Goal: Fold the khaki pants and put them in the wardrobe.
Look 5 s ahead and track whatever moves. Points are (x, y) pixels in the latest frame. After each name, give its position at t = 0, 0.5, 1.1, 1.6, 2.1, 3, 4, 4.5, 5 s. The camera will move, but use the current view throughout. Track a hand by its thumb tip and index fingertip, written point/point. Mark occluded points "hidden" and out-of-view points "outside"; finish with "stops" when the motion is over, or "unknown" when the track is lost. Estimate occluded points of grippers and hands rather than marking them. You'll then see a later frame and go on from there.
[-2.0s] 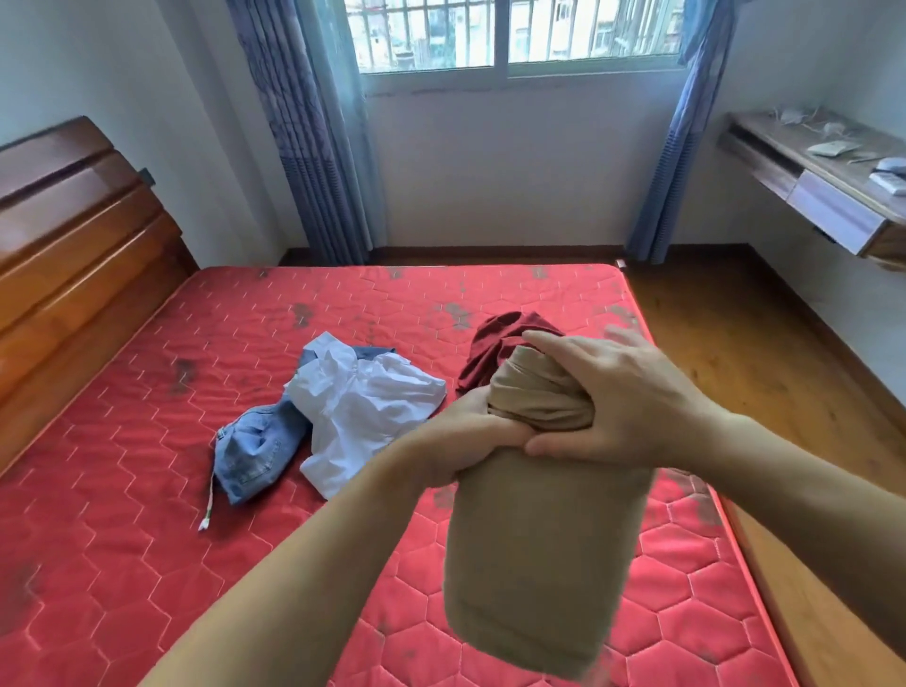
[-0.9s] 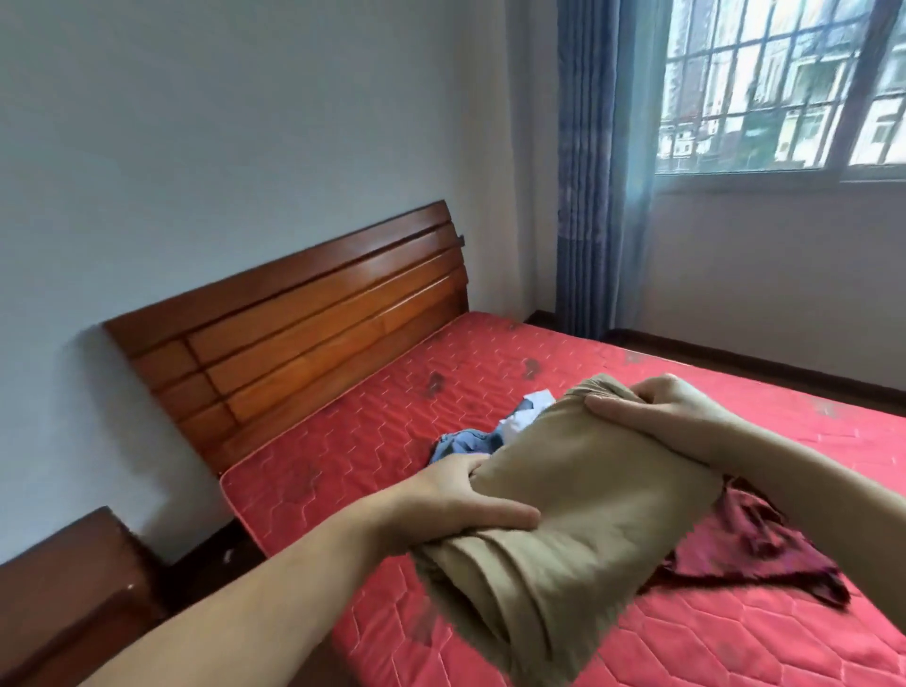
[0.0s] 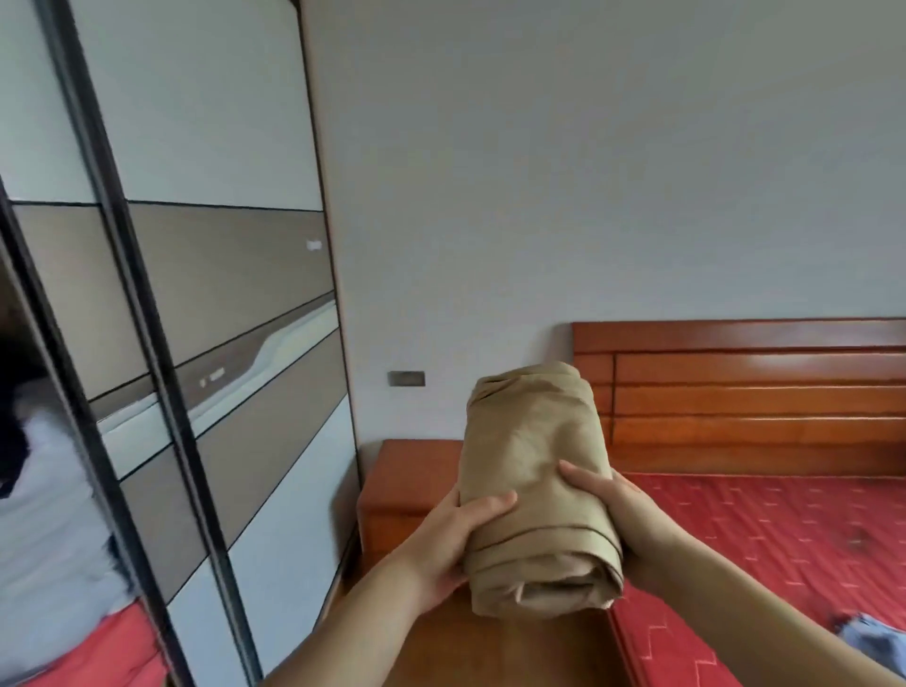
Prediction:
khaki pants: (538, 489) (456, 472) (442, 377) (403, 339) (398, 318) (379, 322) (365, 321) (360, 326) (351, 336)
sliding wardrobe door: (234, 340) (234, 340) (234, 340) (234, 340) (234, 340) (255, 265) hidden hidden (211, 281)
left hand: (524, 496)/(516, 478) (432, 431)/(425, 435) (410, 349)/(412, 376) (379, 322)/(380, 334) (338, 312)/(337, 309) (309, 332)/(315, 307) unknown
right hand: (558, 465)/(546, 468) (465, 454)/(450, 468) (449, 357)/(444, 370) (405, 323)/(403, 338) (401, 302)/(398, 317) (381, 308)/(377, 321) (367, 309)/(366, 323) (364, 312)/(360, 325) (355, 320)/(350, 334)

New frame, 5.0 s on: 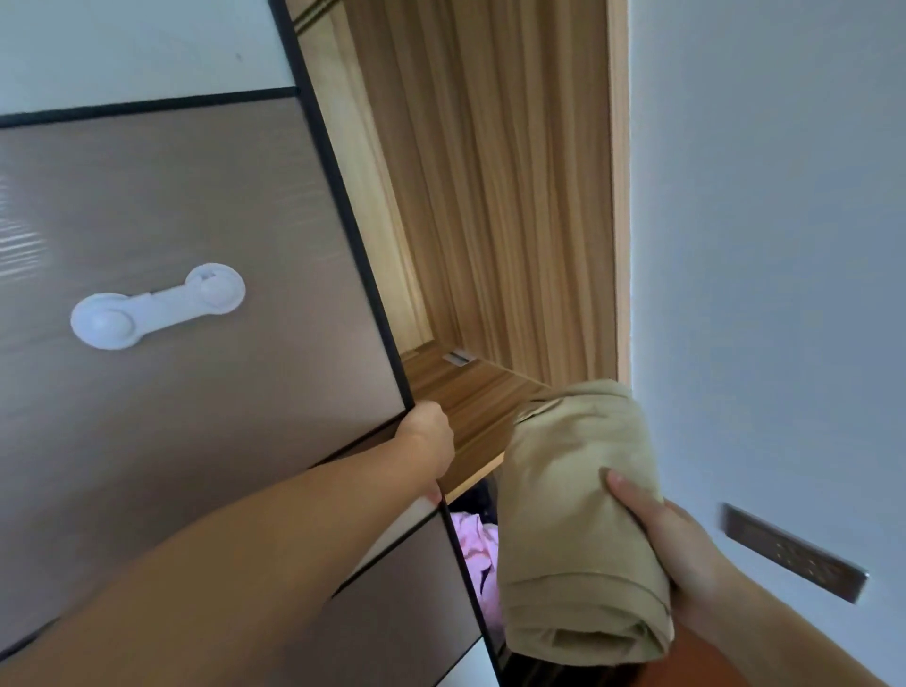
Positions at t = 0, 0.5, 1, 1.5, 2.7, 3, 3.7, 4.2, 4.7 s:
khaki pants: (580, 521) (470, 606) (344, 642) outside (260, 491) (278, 447) (320, 410) (316, 413) (299, 402)
sliding wardrobe door: (191, 347) (32, 417) outside outside outside outside hidden hidden hidden
left hand: (491, 520)/(452, 454) (367, 540)/(347, 505) (248, 646)/(220, 590) outside (166, 448)/(211, 468) (226, 436)/(240, 452) (279, 423)/(272, 445) (277, 422)/(266, 444) (316, 427)/(305, 395)
right hand: (601, 475)/(589, 493) (491, 545)/(493, 556) (367, 579)/(390, 587) (216, 619)/(249, 624) (342, 432)/(301, 482) (315, 410)/(325, 423) (339, 372)/(351, 364) (336, 374)/(349, 377) (352, 391)/(355, 366)

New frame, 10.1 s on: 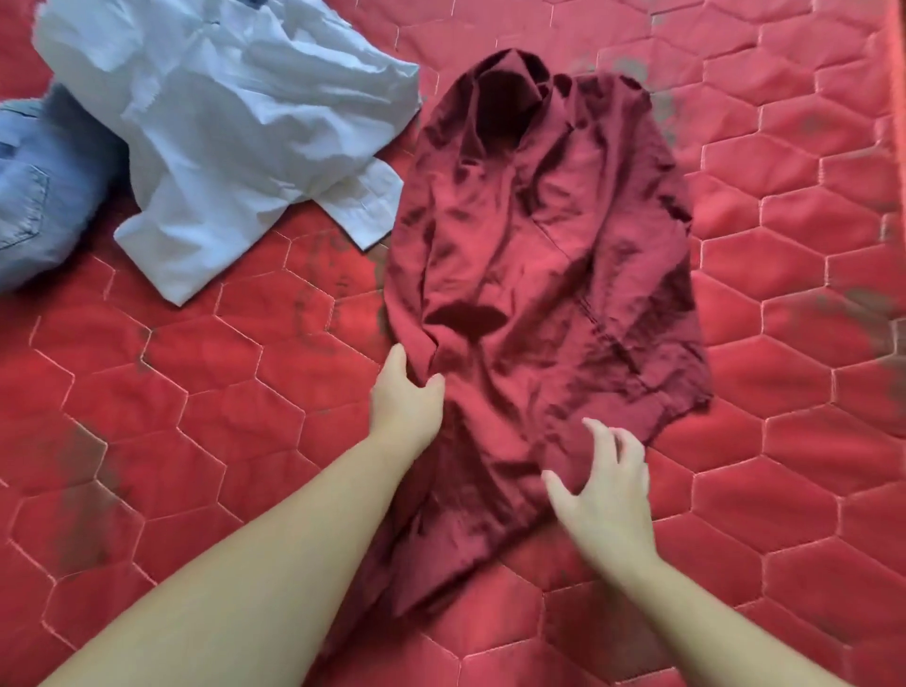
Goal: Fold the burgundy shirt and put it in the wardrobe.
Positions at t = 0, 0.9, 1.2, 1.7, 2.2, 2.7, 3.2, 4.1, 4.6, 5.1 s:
burgundy shirt: (538, 305) (532, 300) (513, 318) (528, 327) (528, 323) (549, 356) (529, 388) (508, 390) (504, 412) (491, 419)
left hand: (440, 373)/(417, 355) (462, 443)/(473, 454) (474, 400)/(458, 435) (456, 463)/(455, 457) (418, 394)/(435, 417) (455, 514)/(466, 491) (452, 500)/(469, 448) (565, 370)/(555, 394) (514, 442)/(521, 450) (384, 390)/(403, 394)
right hand: (545, 474)/(583, 425) (623, 367)/(632, 350) (630, 288)/(638, 235) (487, 482)/(485, 456) (562, 498)/(560, 457) (526, 533)/(542, 526) (571, 455)/(626, 397) (532, 520)/(518, 503) (541, 459)/(570, 430) (576, 475)/(570, 476)

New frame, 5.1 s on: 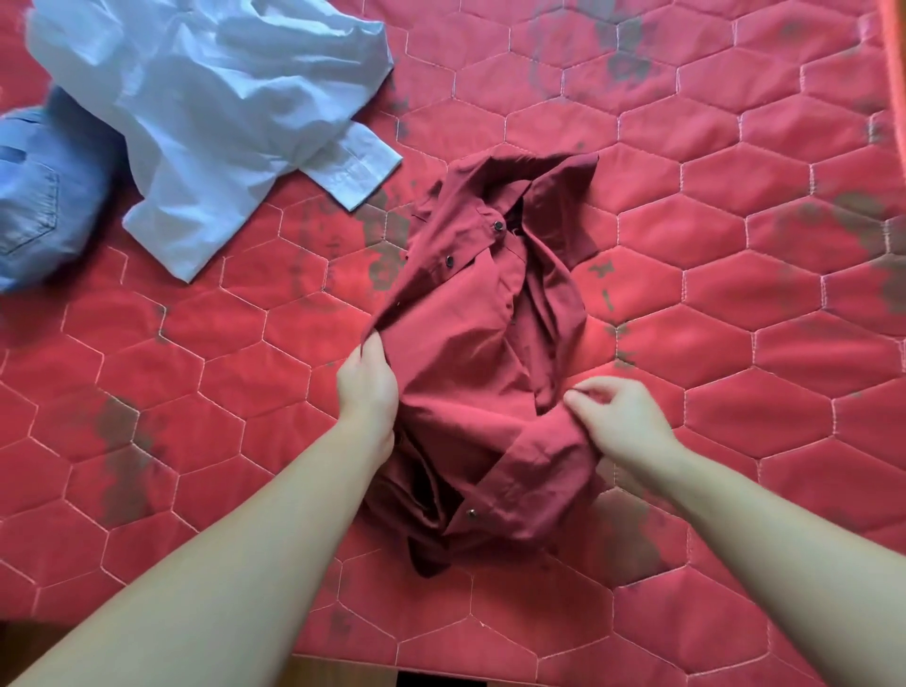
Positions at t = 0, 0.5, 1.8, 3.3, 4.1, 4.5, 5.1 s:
burgundy shirt: (481, 354) (495, 363) (472, 386) (462, 417) (451, 431) (446, 413) hidden
left hand: (374, 328)/(395, 335) (451, 372)/(446, 353) (474, 401)/(474, 422) (466, 298)/(466, 324) (466, 348)/(444, 359) (408, 205)/(410, 215) unknown
right hand: (564, 395)/(560, 398) (571, 317)/(558, 329) (447, 319)/(464, 327) (549, 240)/(569, 289) (521, 353)/(518, 322) (552, 277)/(577, 287) unknown

